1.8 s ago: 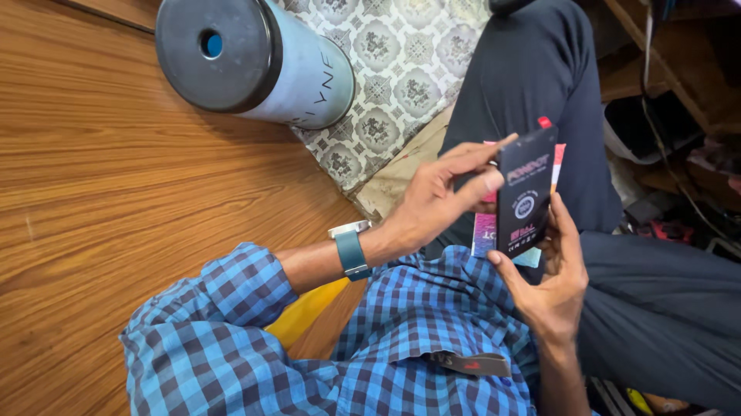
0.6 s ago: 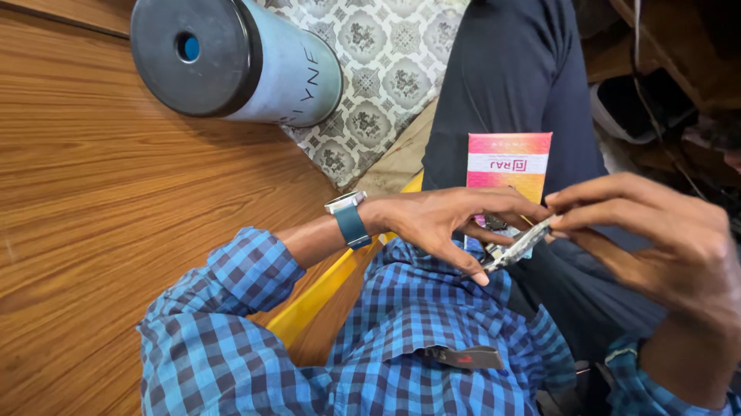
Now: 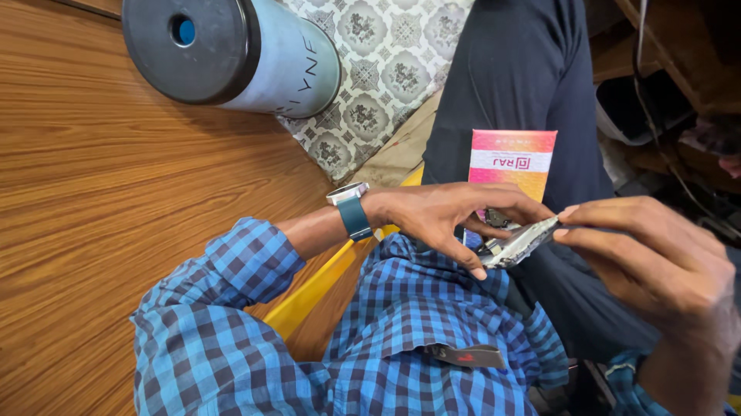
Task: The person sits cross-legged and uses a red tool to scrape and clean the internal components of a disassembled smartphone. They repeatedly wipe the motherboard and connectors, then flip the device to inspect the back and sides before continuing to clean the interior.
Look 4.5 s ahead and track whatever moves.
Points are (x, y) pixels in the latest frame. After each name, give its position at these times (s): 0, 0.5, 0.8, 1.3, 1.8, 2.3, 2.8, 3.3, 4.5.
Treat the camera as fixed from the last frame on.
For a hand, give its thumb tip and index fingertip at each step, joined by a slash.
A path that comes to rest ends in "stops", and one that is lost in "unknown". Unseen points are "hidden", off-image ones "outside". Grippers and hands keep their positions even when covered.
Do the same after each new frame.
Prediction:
black smartphone display assembly with red tab: (523, 242) (523, 232) (523, 208) (522, 199) (519, 194) (520, 196) (520, 195) (519, 197) (501, 233)
left hand: (482, 283)/(553, 221) (496, 267)/(550, 194) (515, 221)/(538, 165) (520, 188)/(517, 153) (524, 197)/(518, 147) (525, 200)/(517, 146) (526, 192)/(517, 151) (521, 200)/(515, 151) (479, 255)/(525, 210)
right hand: (574, 238)/(568, 226) (576, 216)/(590, 207) (533, 273)/(540, 264) (544, 269)/(545, 258) (531, 270)/(536, 257) (529, 271)/(539, 256) (530, 273)/(588, 262) (528, 273)/(565, 253) (510, 271)/(563, 233)

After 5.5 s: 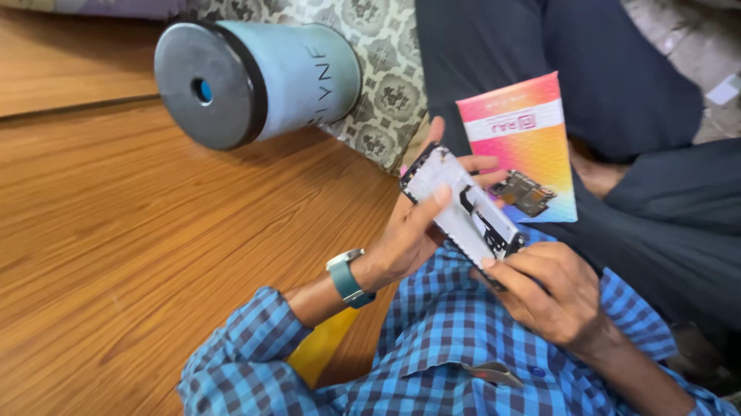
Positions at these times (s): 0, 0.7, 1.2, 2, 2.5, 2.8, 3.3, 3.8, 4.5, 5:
black smartphone display assembly with red tab: (462, 214) (441, 220) (424, 207) (458, 205) (503, 234) (505, 236) (506, 239) (502, 243) (496, 230) (468, 189)
left hand: (449, 193)/(440, 121) (394, 203)/(467, 172) (362, 158)/(451, 148) (412, 191)/(464, 141) (482, 232)/(474, 178) (475, 200)/(483, 176) (465, 200)/(461, 185) (476, 222)/(462, 194) (474, 203)/(441, 154) (380, 152)/(488, 130)
right hand: (481, 273)/(494, 262) (452, 273)/(465, 216) (461, 284)/(456, 259) (457, 279)/(505, 177) (550, 280)/(527, 190) (560, 274)/(527, 196) (568, 275)/(530, 186) (553, 280)/(538, 181) (549, 277)/(522, 195) (466, 238)/(527, 190)

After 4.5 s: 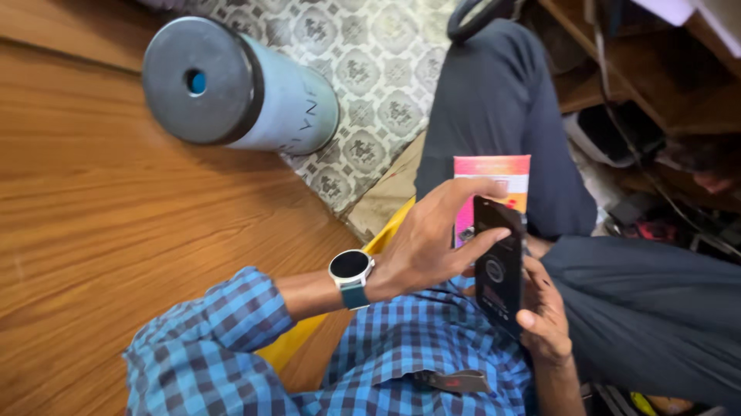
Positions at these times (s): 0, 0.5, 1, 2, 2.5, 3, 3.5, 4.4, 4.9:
black smartphone display assembly with red tab: (499, 266) (482, 228) (472, 228) (471, 222) (469, 223) (468, 227) (481, 239) (478, 235) (494, 240)
pink and orange RAJ padded envelope: (491, 196) (491, 196) (491, 196) (491, 196) (491, 196) (491, 196) (491, 196) (491, 196) (518, 217)
small black phone motherboard: (496, 247) (496, 247) (496, 247) (496, 247) (496, 247) (496, 247) (496, 247) (496, 247) (515, 248)
left hand: (502, 233)/(495, 186) (417, 178)/(504, 189) (404, 176)/(498, 185) (424, 177)/(504, 196) (419, 173)/(500, 196) (409, 175)/(490, 182) (487, 238)/(471, 184) (495, 246)/(463, 186) (516, 247)/(470, 197)
right hand: (525, 318)/(507, 251) (464, 272)/(538, 236) (459, 276)/(543, 248) (488, 293)/(485, 276) (475, 283)/(479, 275) (466, 305)/(550, 262) (486, 282)/(499, 278) (491, 302)/(520, 273) (550, 247)/(563, 227)

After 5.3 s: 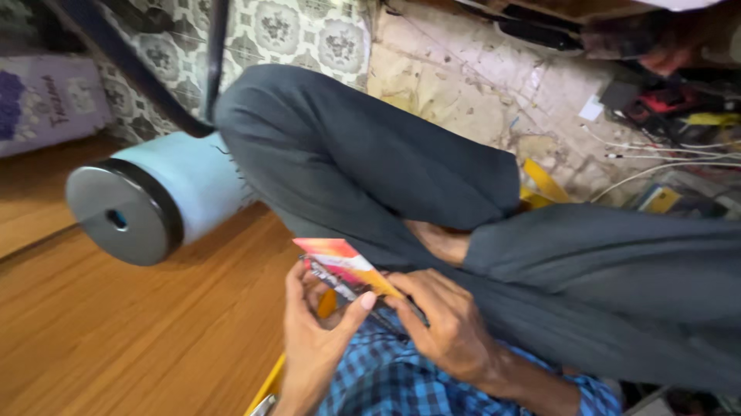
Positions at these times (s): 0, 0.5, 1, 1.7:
black smartphone display assembly with red tab: (353, 296) (342, 295) (287, 345) (105, 272)
pink and orange RAJ padded envelope: (350, 269) (336, 269) (283, 313) (133, 228)
left hand: (367, 298)/(321, 257) (364, 305)/(308, 257) (300, 356)/(269, 283) (98, 269)/(98, 246)
right hand: (390, 296)/(391, 276) (378, 300)/(373, 272) (311, 360)/(298, 332) (148, 383)/(127, 328)

